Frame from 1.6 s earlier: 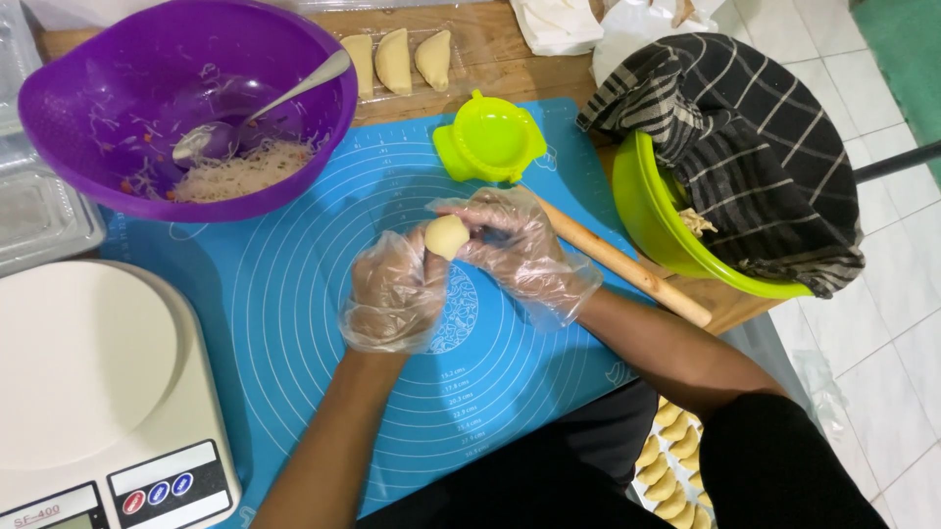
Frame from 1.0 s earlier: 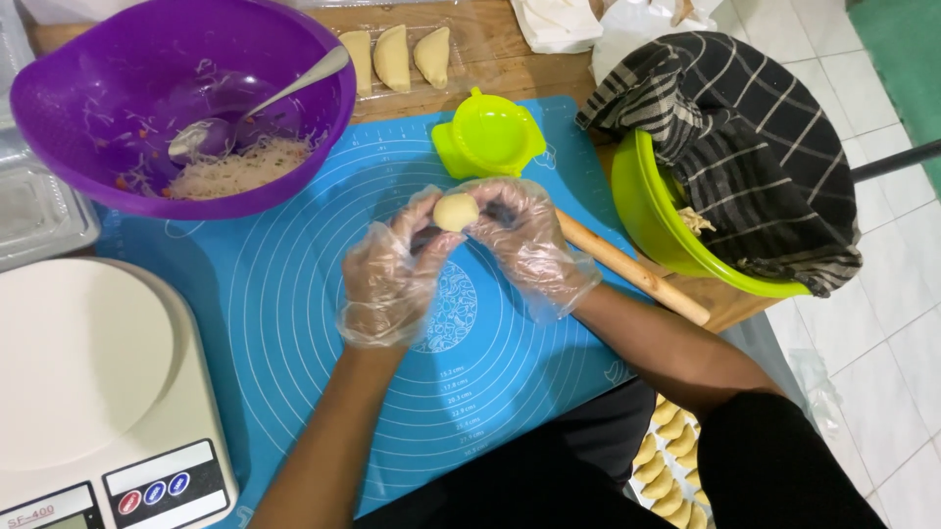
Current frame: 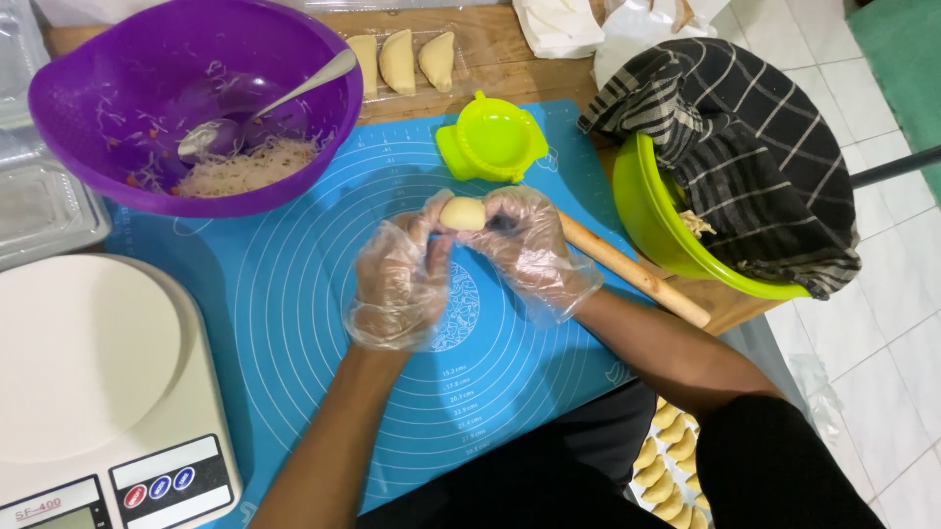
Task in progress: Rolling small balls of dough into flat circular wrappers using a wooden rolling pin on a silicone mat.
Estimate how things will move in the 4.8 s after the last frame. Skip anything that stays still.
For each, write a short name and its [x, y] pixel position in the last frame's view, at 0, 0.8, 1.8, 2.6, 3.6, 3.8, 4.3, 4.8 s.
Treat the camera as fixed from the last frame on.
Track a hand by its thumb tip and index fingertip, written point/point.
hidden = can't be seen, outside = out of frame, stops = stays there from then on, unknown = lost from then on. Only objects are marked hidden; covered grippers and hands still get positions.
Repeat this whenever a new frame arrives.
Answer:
small piece of pale dough: [463, 215] [435, 234] [463, 211] [453, 220] [448, 226] [451, 222] [440, 213] [456, 225]
left hand: [446, 233]/[442, 202] [422, 230]/[441, 204] [430, 231]/[428, 186] [441, 227]/[431, 203] [428, 226]/[435, 212] [428, 224]/[437, 220] [426, 220]/[421, 195] [456, 241]/[443, 199]
right hand: [442, 229]/[467, 221] [441, 256]/[462, 239] [466, 224]/[460, 186] [443, 244]/[459, 211] [440, 252]/[463, 210] [438, 242]/[451, 197] [443, 245]/[449, 196] [433, 247]/[445, 208]

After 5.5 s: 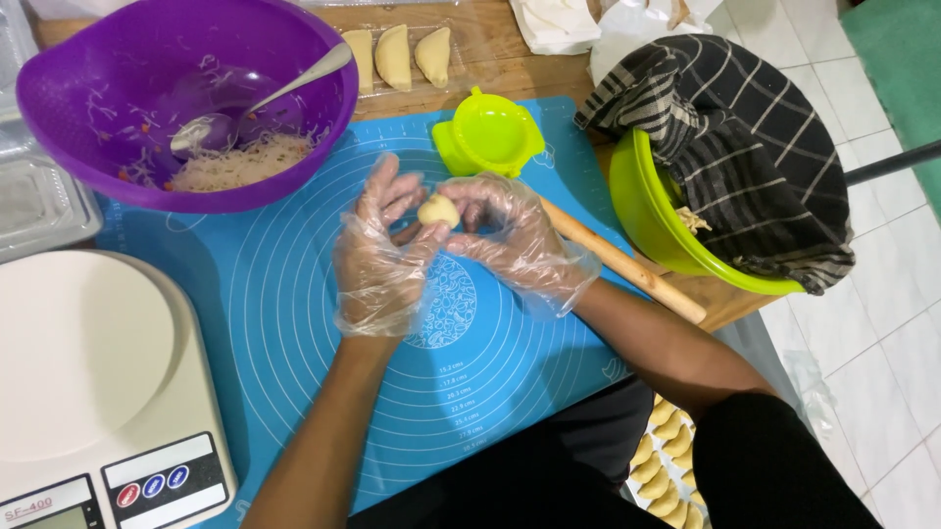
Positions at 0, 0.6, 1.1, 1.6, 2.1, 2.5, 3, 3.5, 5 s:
small piece of pale dough: [438, 213] [458, 213] [453, 217] [452, 217] [431, 215] [436, 297] [429, 318] [432, 359] [432, 359]
wooden rolling pin: [610, 254] [610, 254] [610, 254] [610, 254] [610, 254] [610, 254] [596, 251] [588, 245] [449, 279]
left hand: [448, 227]/[387, 157] [461, 230]/[427, 179] [446, 222]/[415, 170] [447, 229]/[408, 165] [415, 209]/[398, 166] [441, 264]/[433, 223] [459, 253]/[470, 217] [388, 273]/[420, 238] [345, 228]/[335, 194]
right hand: [441, 243]/[443, 190] [450, 232]/[457, 196] [445, 222]/[438, 198] [443, 234]/[440, 202] [451, 223]/[468, 152] [532, 222]/[529, 175] [577, 276]/[571, 240] [589, 254]/[585, 228] [456, 220]/[429, 211]

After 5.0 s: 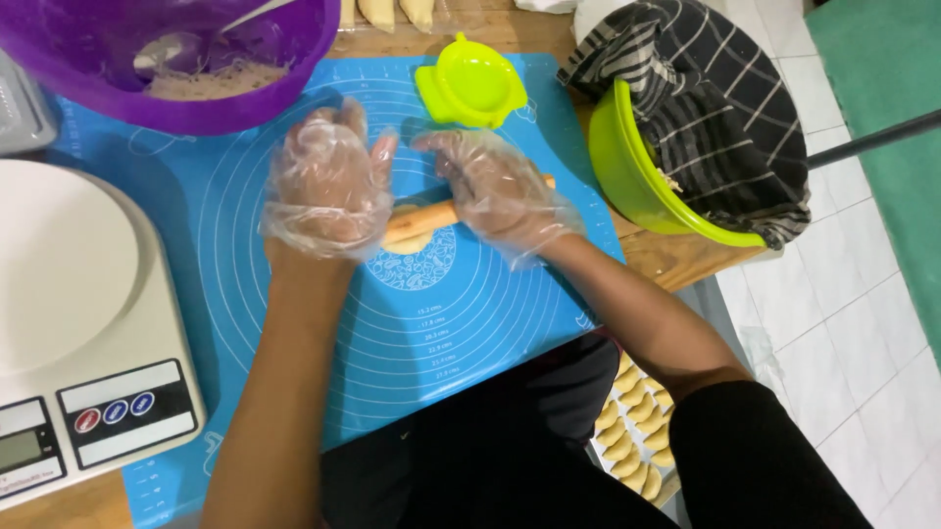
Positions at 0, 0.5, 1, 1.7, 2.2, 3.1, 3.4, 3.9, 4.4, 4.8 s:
small piece of pale dough: [407, 231] [407, 231] [407, 231] [407, 231] [407, 231] [407, 231] [407, 231] [444, 325] [443, 313] [407, 260]
wooden rolling pin: [438, 215] [444, 232] [450, 255] [453, 264] [443, 227] [439, 235] [446, 254] [454, 282] [453, 276] [434, 238]
left hand: [332, 156]/[322, 117] [390, 162]/[334, 109] [394, 199]/[334, 146] [402, 204]/[340, 151] [384, 134]/[332, 100] [381, 159]/[321, 123] [401, 201]/[341, 167] [416, 255]/[356, 211] [412, 238]/[358, 196] [382, 160]/[369, 140]
right hand: [446, 157]/[418, 148] [465, 192]/[438, 150] [481, 217]/[462, 204] [478, 212]/[455, 207] [477, 175]/[439, 145] [474, 189]/[439, 149] [486, 226]/[454, 192] [494, 258]/[463, 237] [489, 238]/[464, 214] [461, 177]/[443, 146]

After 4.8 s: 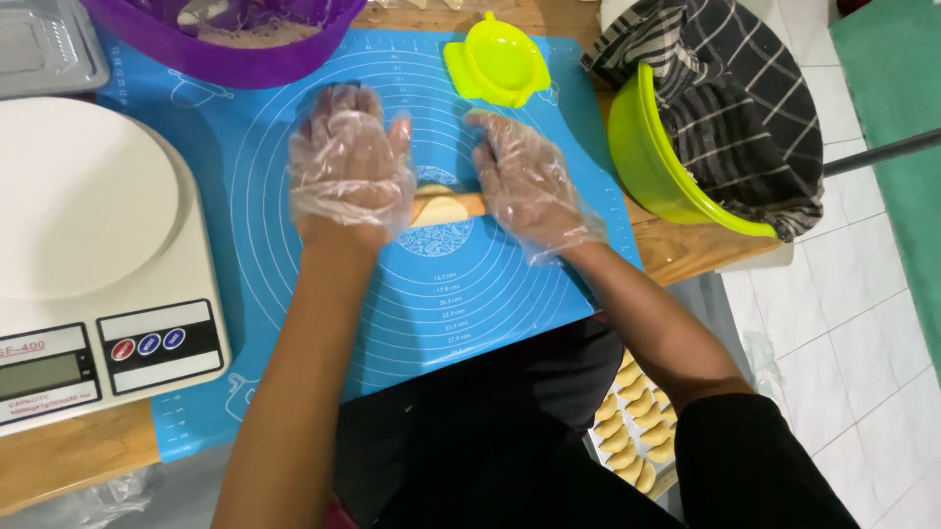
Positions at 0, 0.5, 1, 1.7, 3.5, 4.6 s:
small piece of pale dough: [437, 207] [429, 173] [437, 203] [459, 259] [437, 187] [447, 204]
wooden rolling pin: [453, 207] [450, 181] [453, 200] [467, 245] [448, 183] [422, 213]
left hand: [408, 128]/[395, 111] [390, 88]/[356, 72] [407, 135]/[366, 91] [438, 227]/[402, 179] [342, 118]/[349, 98] [453, 225]/[427, 211]
right hand: [482, 149]/[467, 119] [456, 117]/[454, 104] [490, 145]/[466, 123] [504, 218]/[482, 188] [501, 101]/[473, 69] [435, 188]/[425, 178]

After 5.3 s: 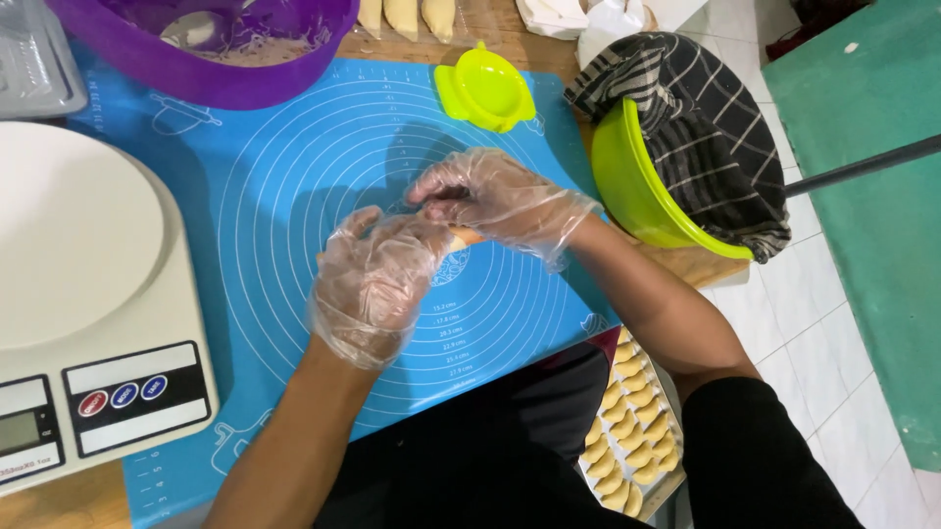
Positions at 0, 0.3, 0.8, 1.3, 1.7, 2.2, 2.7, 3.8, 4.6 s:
small piece of pale dough: [448, 235] [427, 225] [432, 237] [437, 248] [469, 226] [443, 234] [441, 268] [442, 259] [442, 259]
wooden rolling pin: [401, 247] [401, 248] [409, 244] [412, 238] [442, 201] [452, 201] [531, 187] [453, 269] [443, 241]
left hand: [451, 248]/[439, 241] [455, 241]/[438, 231] [447, 253]/[424, 239] [418, 263]/[388, 251] [432, 255]/[393, 246] [439, 250]/[404, 215] [425, 264]/[423, 243] [434, 217]/[385, 152] [412, 179]/[379, 105]
right hand: [426, 209]/[405, 195] [424, 213]/[399, 179] [442, 198]/[418, 160] [473, 237]/[452, 215] [498, 223]/[476, 190] [498, 244]/[475, 199] [544, 218]/[522, 182] [495, 220]/[476, 175] [474, 165]/[479, 111]

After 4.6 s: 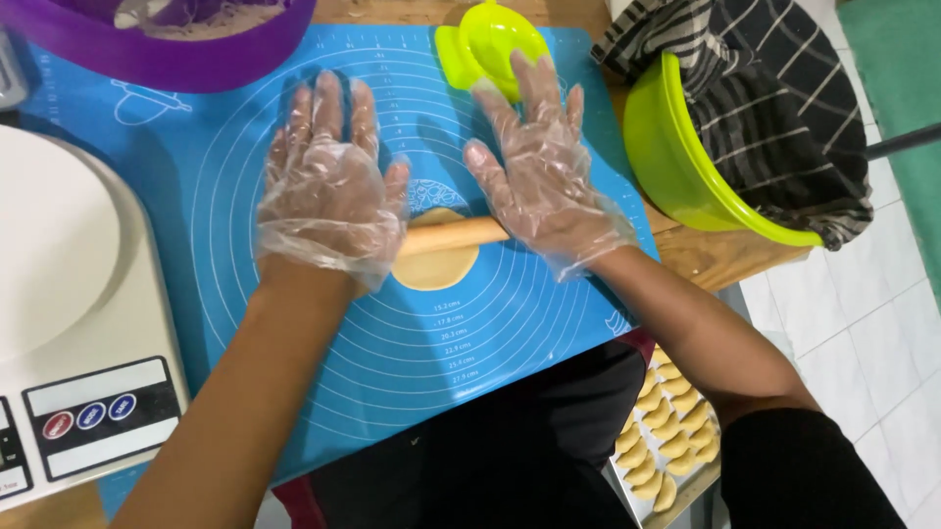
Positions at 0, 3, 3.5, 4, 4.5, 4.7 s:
wooden rolling pin: [441, 235] [441, 224] [443, 237] [437, 222] [430, 200] [428, 192]
left hand: [404, 165]/[360, 79] [374, 146]/[329, 80] [388, 174]/[335, 106] [381, 134]/[330, 81] [315, 76]/[300, 67] [343, 120]/[318, 32]
right hand: [472, 147]/[481, 80] [486, 122]/[464, 49] [490, 150]/[449, 96] [493, 146]/[458, 83] [480, 105]/[451, 37] [483, 90]/[445, 18]

